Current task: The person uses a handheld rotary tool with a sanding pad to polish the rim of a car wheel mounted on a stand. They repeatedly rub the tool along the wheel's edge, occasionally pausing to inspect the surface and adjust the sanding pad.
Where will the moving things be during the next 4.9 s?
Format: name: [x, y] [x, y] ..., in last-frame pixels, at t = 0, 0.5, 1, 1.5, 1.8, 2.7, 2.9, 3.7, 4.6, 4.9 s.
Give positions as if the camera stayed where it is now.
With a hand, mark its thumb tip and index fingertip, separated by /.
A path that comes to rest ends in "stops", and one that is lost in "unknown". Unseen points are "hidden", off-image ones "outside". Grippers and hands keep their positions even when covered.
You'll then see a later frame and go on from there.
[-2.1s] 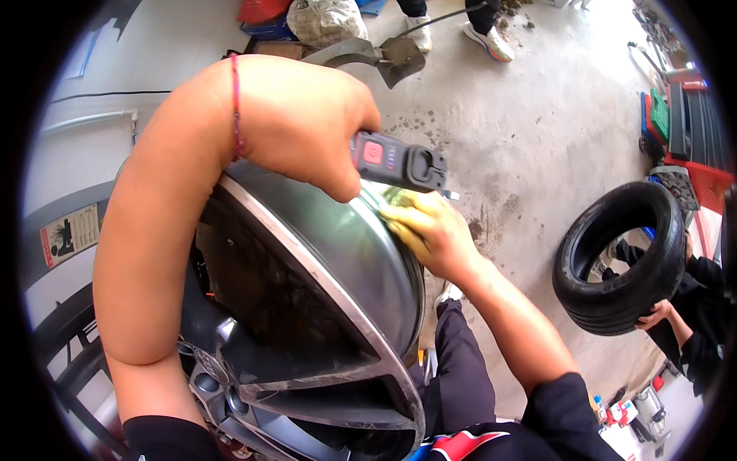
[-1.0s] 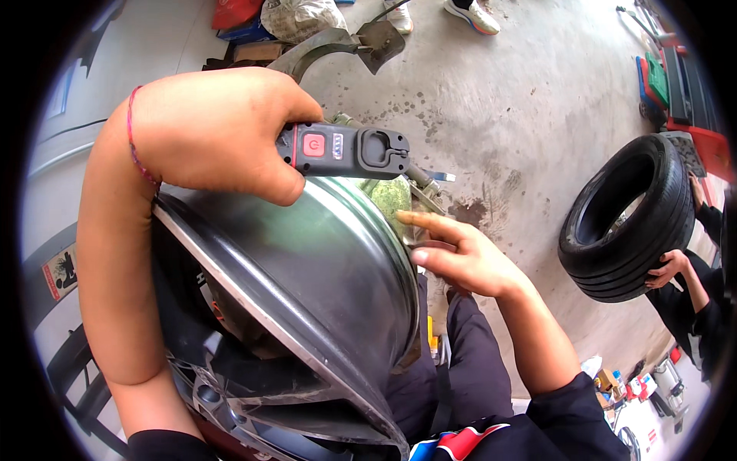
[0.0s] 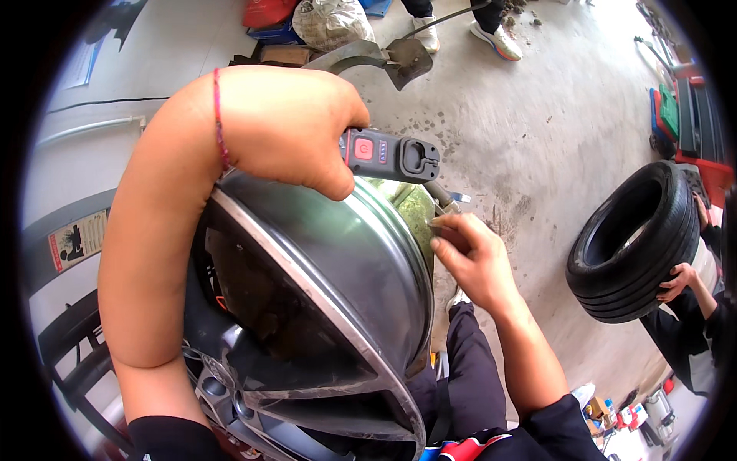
black handheld work light with red button: [389, 156] [457, 194] [476, 203] [490, 275] [498, 274] [493, 242] [490, 238] [525, 245] [516, 253] [509, 276]
reddish-brown piece of sandpaper: [447, 236] [441, 259] [449, 274] hidden hidden [493, 312] [495, 307] [468, 277] [451, 271] [445, 284]
left hand: [323, 178]/[322, 149] [382, 206]/[380, 174] [403, 207]/[398, 177] [421, 278]/[421, 245] [424, 278]/[427, 245] [428, 251]/[427, 217] [432, 246]/[433, 214] [499, 262]/[470, 238] [503, 268]/[454, 234] [501, 289]/[453, 252]
right hand: [435, 243]/[438, 222] [432, 277]/[422, 259] [435, 290]/[430, 274] [433, 295]/[428, 278] [436, 281]/[430, 267] [504, 293]/[490, 281] [499, 285]/[496, 288] [462, 270]/[461, 267] [444, 276]/[452, 265] [437, 274]/[447, 274]

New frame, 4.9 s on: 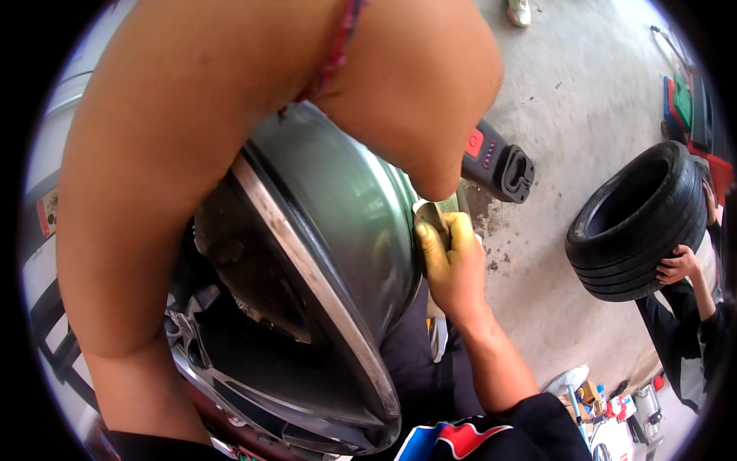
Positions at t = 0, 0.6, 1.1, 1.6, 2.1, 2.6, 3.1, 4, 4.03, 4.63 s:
black handheld work light with red button: [493, 160] [444, 198] [465, 190] [500, 190] [472, 193] [475, 143] [505, 137] [499, 146] [498, 143] [501, 135]
reddish-brown piece of sandpaper: [431, 222] [417, 207] [413, 207] hidden hidden hidden hidden hidden hidden [443, 206]
left hand: [479, 168]/[414, 134] [426, 204]/[367, 175] [397, 171]/[366, 150] [412, 153]/[393, 134] [393, 149]/[380, 128] [433, 135]/[419, 116] [449, 136]/[435, 113] [413, 150]/[405, 118] [406, 145]/[399, 115] [482, 145]/[427, 138]
right hand: [421, 210]/[434, 212] [405, 203]/[416, 196] [403, 196]/[411, 188] [422, 190]/[427, 178] [404, 192]/[406, 183] [410, 176]/[411, 166] [426, 171]/[428, 160] [412, 150]/[418, 142] [414, 140]/[419, 129] [434, 200]/[436, 186]

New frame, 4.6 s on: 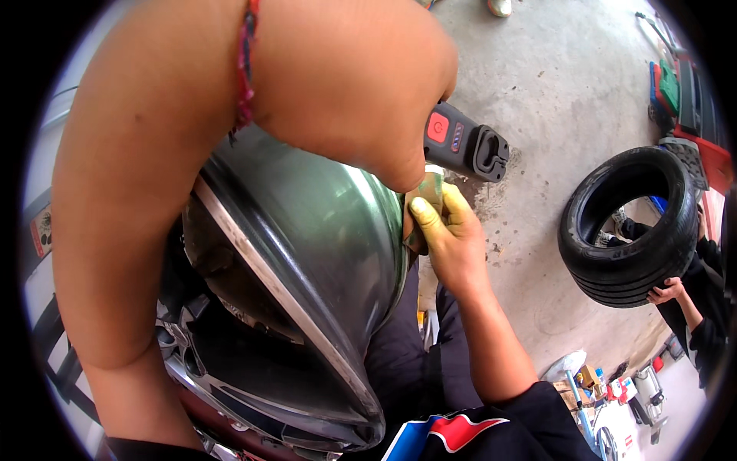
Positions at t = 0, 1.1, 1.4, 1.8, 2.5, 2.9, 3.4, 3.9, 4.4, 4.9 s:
black handheld work light with red button: [461, 141] [444, 146] [467, 124] [598, 268] [487, 322] [466, 330] [529, 6] [507, 48] [502, 40] [494, 28]
reddish-brown piece of sandpaper: [423, 207] [408, 220] [407, 233] [551, 274] [548, 347] [540, 332] [415, 178] [399, 166] [400, 169] [402, 172]
left hand: [438, 154]/[386, 149] [419, 167]/[384, 148] [397, 137]/[398, 101] [548, 354]/[534, 283] [517, 363]/[498, 330] [502, 352]/[479, 334] [460, 96]/[428, 13] [402, 72]/[410, 69] [411, 71]/[409, 53] [406, 66]/[397, 39]
right hand: [413, 202]/[415, 187] [420, 171]/[413, 180] [418, 237]/[417, 221] [551, 283]/[542, 245] [543, 352]/[553, 320] [522, 353]/[512, 332] [409, 183]/[410, 178] [387, 171]/[407, 170] [379, 155]/[398, 151] [377, 163]/[401, 161]

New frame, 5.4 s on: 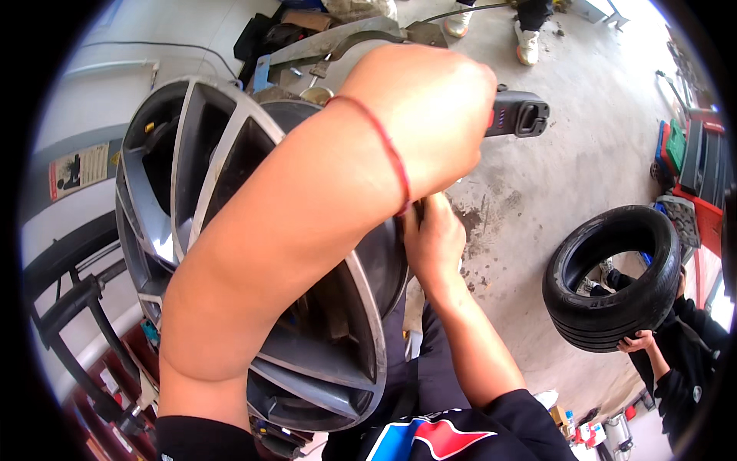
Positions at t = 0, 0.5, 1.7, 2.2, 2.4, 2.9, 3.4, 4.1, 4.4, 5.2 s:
black handheld work light with red button: [512, 114] [496, 114] [443, 81] [496, 112] [517, 137] [525, 167] [516, 174] [531, 182] [530, 185] [524, 192]
reddish-brown piece of sandpaper: [418, 212] [413, 204] [415, 192] [412, 195] [416, 206] [428, 233] [439, 258] hidden hidden hidden
left hand: [447, 132]/[443, 107] [428, 131]/[429, 130] [403, 99]/[392, 90] [405, 145]/[419, 130] [423, 172]/[427, 153] [442, 202]/[446, 182] [467, 188]/[469, 163] [463, 208]/[460, 187] [464, 209]/[459, 190] [465, 208]/[464, 187]
right hand: [402, 202]/[419, 200] [402, 213]/[417, 218] [399, 207]/[417, 213] [406, 206]/[424, 216] [403, 202]/[422, 212] [400, 233]/[418, 239] [428, 240]/[431, 244] [448, 235]/[452, 229] [427, 244]/[431, 251] [413, 237]/[417, 227]

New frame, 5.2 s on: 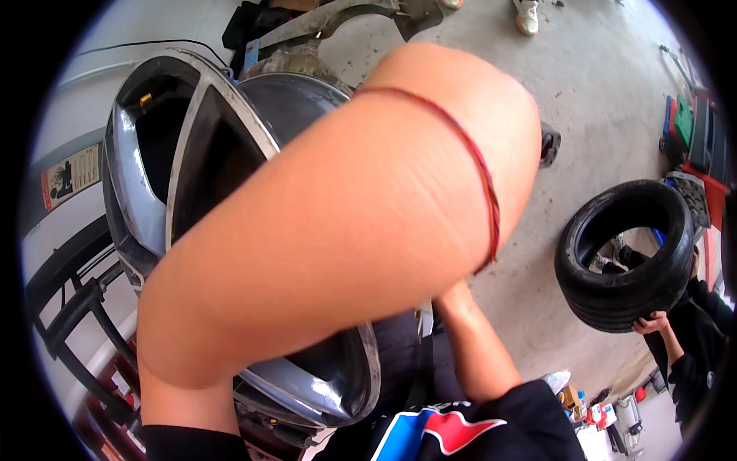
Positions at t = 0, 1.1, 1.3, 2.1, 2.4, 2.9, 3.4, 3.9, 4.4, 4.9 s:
black handheld work light with red button: [549, 144] [588, 158] [585, 188] [592, 221] [598, 228] [613, 204] [610, 153] [618, 146] [624, 151] [609, 135]
reddish-brown piece of sandpaper: hidden [507, 217] [539, 229] [539, 279] [537, 264] [522, 251] [535, 213] hidden hidden hidden
left hand: [480, 163]/[477, 140] [506, 169]/[510, 136] [510, 196]/[517, 161] [521, 228]/[544, 189] [526, 236]/[556, 197] [540, 210]/[545, 174] [517, 170]/[527, 149] [499, 193]/[507, 174] [507, 190]/[517, 177] [507, 191]/[517, 174]
right hand: [420, 208]/[424, 197] [491, 217]/[489, 192] [511, 226]/[513, 192] [561, 335]/[551, 216] [543, 267]/[538, 219] [548, 221]/[555, 180] [511, 190]/[503, 171] [421, 209]/[437, 188] [424, 208]/[426, 194] [424, 202]/[426, 189]

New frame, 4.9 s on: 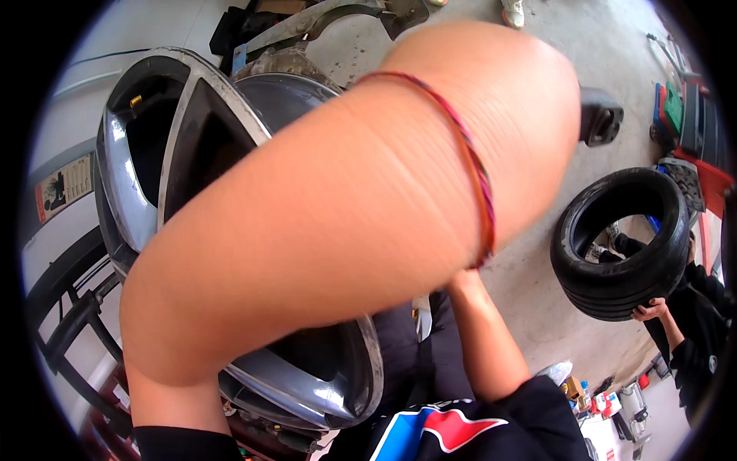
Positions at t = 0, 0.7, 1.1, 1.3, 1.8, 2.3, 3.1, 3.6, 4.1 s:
black handheld work light with red button: [598, 116] [608, 113] [608, 116] [609, 112] [616, 107] [607, 85] [638, 90] [611, 39] [606, 30]
left hand: [499, 178]/[508, 161] [506, 169]/[513, 150] [506, 159]/[511, 139] [509, 156]/[513, 137] [522, 142]/[521, 122] [532, 137]/[528, 115] [555, 111]/[549, 93] [527, 95]/[522, 90] [531, 95]/[528, 95]
right hand: [416, 197]/[417, 185] [408, 201]/[420, 182] [400, 188]/[410, 167] [397, 171]/[406, 152] [398, 167]/[404, 148] [403, 172]/[409, 154] [434, 176]/[437, 159] [418, 151]/[420, 133] [408, 150]/[410, 123]

